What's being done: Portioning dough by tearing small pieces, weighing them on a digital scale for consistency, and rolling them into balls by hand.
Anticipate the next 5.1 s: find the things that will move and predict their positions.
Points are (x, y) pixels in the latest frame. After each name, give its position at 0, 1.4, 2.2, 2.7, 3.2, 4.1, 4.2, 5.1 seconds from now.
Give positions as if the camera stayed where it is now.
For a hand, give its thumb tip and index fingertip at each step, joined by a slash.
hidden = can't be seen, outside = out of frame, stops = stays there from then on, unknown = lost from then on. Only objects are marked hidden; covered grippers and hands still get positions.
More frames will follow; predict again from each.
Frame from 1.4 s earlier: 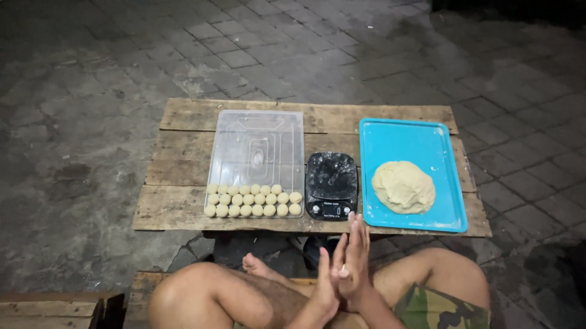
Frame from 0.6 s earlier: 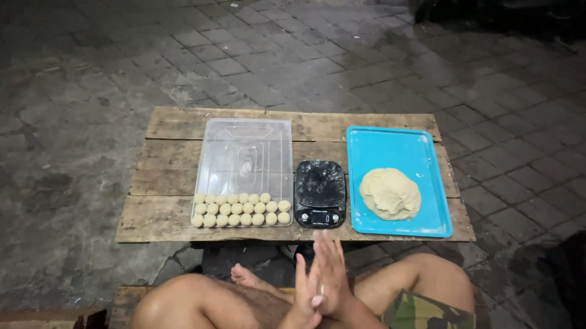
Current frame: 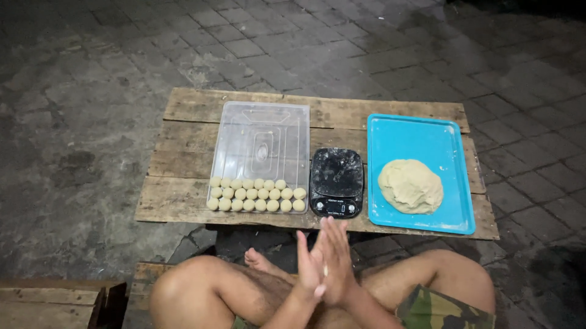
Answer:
small round dough ball: (326, 271) (345, 254) (335, 253) (330, 253) (333, 253) (299, 182) (297, 180) (293, 181)
left hand: (302, 237)/(334, 222) (323, 235)/(351, 224) (333, 241)/(351, 224) (296, 220)/(337, 214) (302, 219)/(339, 206) (224, 216)/(242, 192) (221, 216)/(239, 192) (236, 213)/(254, 195)
right hand: (319, 290)/(319, 234) (345, 252)/(365, 211) (326, 279)/(338, 235) (331, 281)/(354, 239) (332, 268)/(338, 236) (302, 190)/(300, 170) (300, 189)/(296, 170) (297, 178)/(294, 171)

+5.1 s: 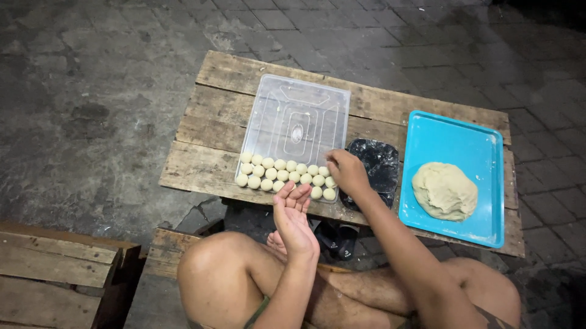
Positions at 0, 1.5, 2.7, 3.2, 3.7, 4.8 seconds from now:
left hand: (274, 197)/(292, 181) (423, 221)/(423, 220) (426, 227)/(424, 225) (430, 228)/(423, 225) (408, 202)/(413, 199) (385, 159)/(385, 144)
right hand: (328, 168)/(326, 160) (454, 199)/(458, 189) (449, 203)/(455, 194) (456, 208)/(457, 201) (431, 211)/(442, 194) (449, 205)/(459, 191)

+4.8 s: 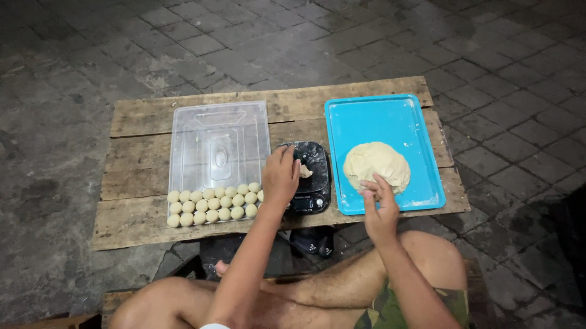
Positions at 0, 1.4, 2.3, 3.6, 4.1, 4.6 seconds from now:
left hand: (300, 164)/(296, 148) (364, 225)/(366, 207) (360, 227)/(365, 209) (361, 228)/(364, 210) stops
right hand: (367, 192)/(375, 175) (349, 155)/(366, 138) (359, 186)/(369, 166) (352, 197)/(356, 178) (365, 179)/(370, 167) (348, 167)/(365, 142)

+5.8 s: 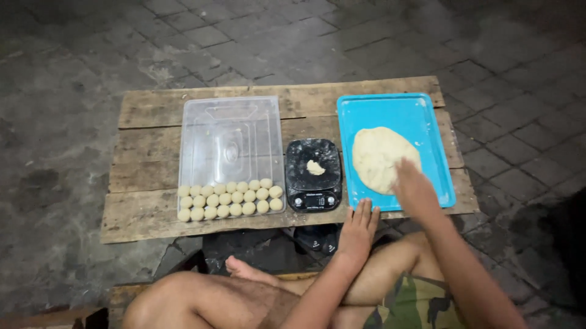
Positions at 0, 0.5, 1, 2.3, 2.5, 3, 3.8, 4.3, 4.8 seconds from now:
right hand: (394, 180)/(397, 160) (386, 188)/(391, 172) (382, 165)/(401, 145) (377, 135)/(390, 122) (363, 152)/(386, 130) (351, 143)/(370, 125) (388, 145)/(411, 130) (414, 152)/(425, 138) (384, 185)/(387, 171)

